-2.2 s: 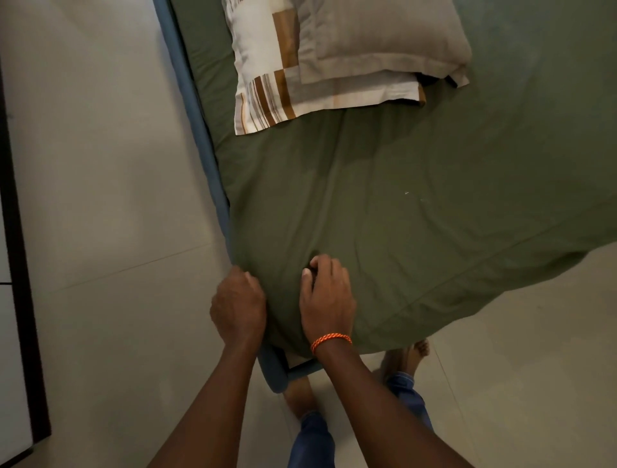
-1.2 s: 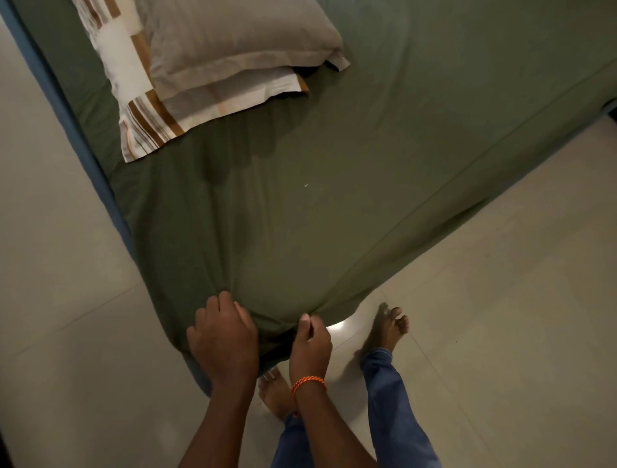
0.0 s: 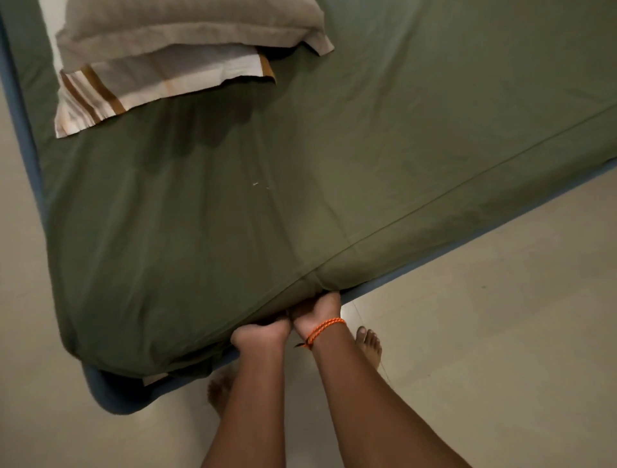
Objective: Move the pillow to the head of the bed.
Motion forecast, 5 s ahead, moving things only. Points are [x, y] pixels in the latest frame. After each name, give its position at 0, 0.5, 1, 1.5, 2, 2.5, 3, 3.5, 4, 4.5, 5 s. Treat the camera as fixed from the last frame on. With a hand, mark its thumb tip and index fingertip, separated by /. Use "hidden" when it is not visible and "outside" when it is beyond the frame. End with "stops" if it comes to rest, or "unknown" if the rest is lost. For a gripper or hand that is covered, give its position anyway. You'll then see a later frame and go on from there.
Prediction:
olive green bedsheet: [308, 159] [242, 155] [185, 176] [193, 135] [173, 119] [95, 89] outside outside outside outside outside
left hand: [245, 313]/[252, 294] [78, 316]/[54, 319] [13, 306]/[18, 321] [26, 194]/[35, 186] [29, 121]/[29, 133] [1, 100]/outside outside outside outside outside outside
right hand: [321, 273]/[303, 267] [152, 276]/[158, 273] [73, 291]/[94, 293] [59, 216]/[54, 232] [51, 151]/[53, 146] outside/[13, 136] outside/[13, 57] outside/[10, 56] outside outside outside

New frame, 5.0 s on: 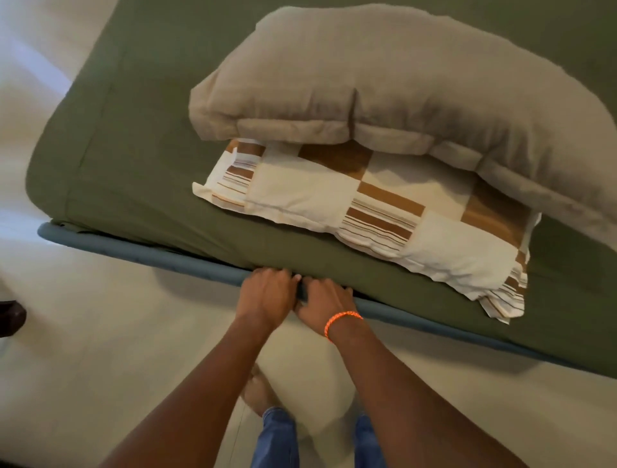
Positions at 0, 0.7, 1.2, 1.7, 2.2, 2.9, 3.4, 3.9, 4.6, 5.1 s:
olive green bedsheet: [154, 97] outside outside outside outside outside outside outside [342, 78] [342, 78]
left hand: [295, 273]/[286, 283] [469, 348]/[478, 334] [471, 331]/[463, 326] [475, 338]/[468, 328] [615, 385]/[612, 353] outside outside outside outside outside
right hand: [293, 300]/[302, 292] [497, 338]/[491, 340] [486, 330]/[480, 331] [498, 342]/[506, 338] outside outside outside outside outside outside

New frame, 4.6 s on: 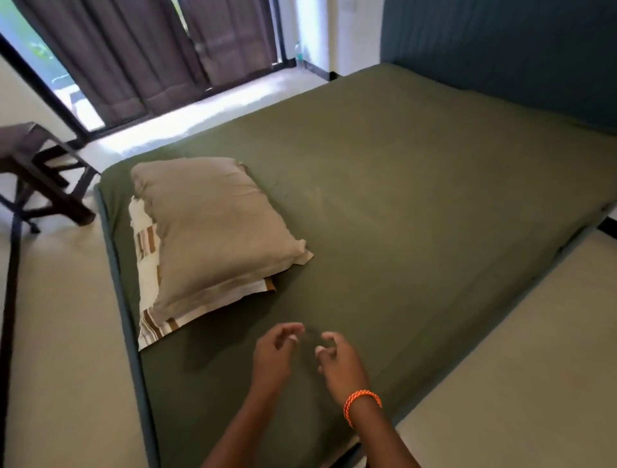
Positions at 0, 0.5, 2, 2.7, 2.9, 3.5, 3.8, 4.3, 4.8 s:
plain taupe pillow: [212, 230] [212, 230] [417, 176] [475, 140] [493, 125] [526, 136] [543, 121] stops
left hand: [291, 343]/[304, 330] [228, 239]/[210, 221] [404, 162]/[401, 171] [477, 123]/[478, 119] [500, 105]/[497, 105] [552, 119]/[539, 135] [537, 122]/[532, 125] [541, 145]/[540, 138] [426, 177]/[429, 163]
right hand: [315, 351]/[317, 341] [280, 257]/[277, 255] [458, 134]/[460, 140] [527, 107]/[524, 109] [550, 90]/[546, 93] [589, 106]/[585, 100] [564, 104]/[550, 110] [559, 129]/[558, 132] [442, 162]/[444, 165]

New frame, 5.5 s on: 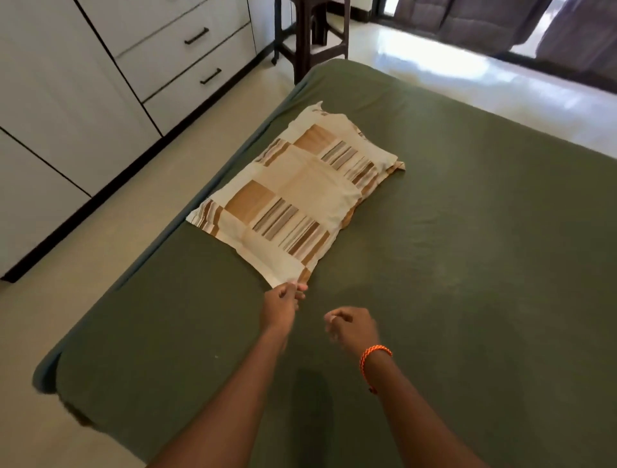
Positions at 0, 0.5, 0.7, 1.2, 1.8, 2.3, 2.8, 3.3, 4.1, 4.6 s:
cream and brown patterned pillow: [299, 188] [298, 195] [309, 240] [313, 270] [391, 395] outside outside outside outside outside
left hand: [293, 281]/[306, 287] [288, 256]/[279, 264] [318, 317]/[304, 322] [242, 244]/[248, 253] [353, 362]/[353, 368] outside unknown
right hand: [334, 321]/[324, 323] [322, 238]/[326, 245] [328, 251]/[356, 263] [340, 275]/[342, 279] outside unknown

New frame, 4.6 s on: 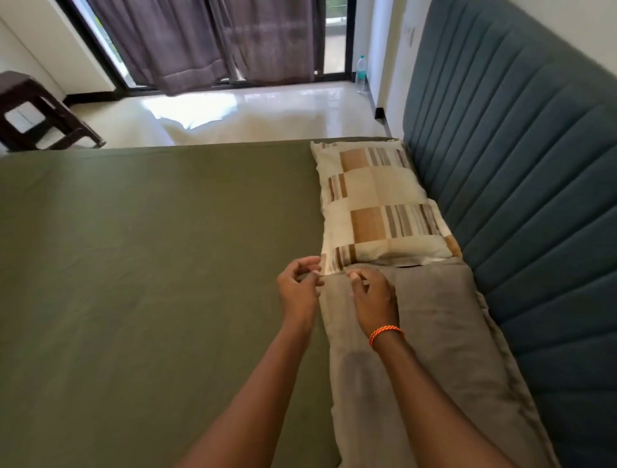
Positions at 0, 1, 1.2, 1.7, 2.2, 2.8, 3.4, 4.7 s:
olive green bedsheet: [174, 280] [174, 280] [174, 280] [174, 280] [174, 280] [174, 280] [174, 280] outside
left hand: [315, 278]/[322, 263] outside outside outside outside outside outside outside
right hand: [356, 272]/[347, 275] outside outside outside outside outside outside outside

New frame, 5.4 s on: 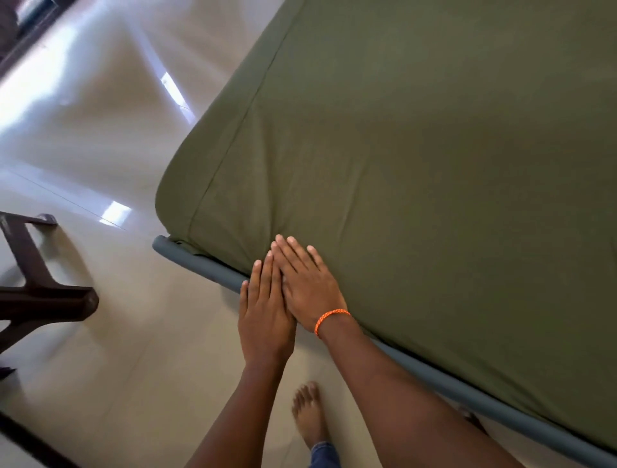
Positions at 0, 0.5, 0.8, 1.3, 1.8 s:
olive green bedsheet: [424, 174] [412, 178] [406, 167] stops
left hand: [285, 291]/[270, 260] [231, 249]/[233, 263] [207, 252]/[216, 271] [202, 255]/[208, 268] [226, 257]/[225, 275]
right hand: [283, 275]/[275, 244] [262, 260]/[264, 257] [232, 268]/[242, 269] [245, 280]/[241, 280] [232, 282]/[238, 279]

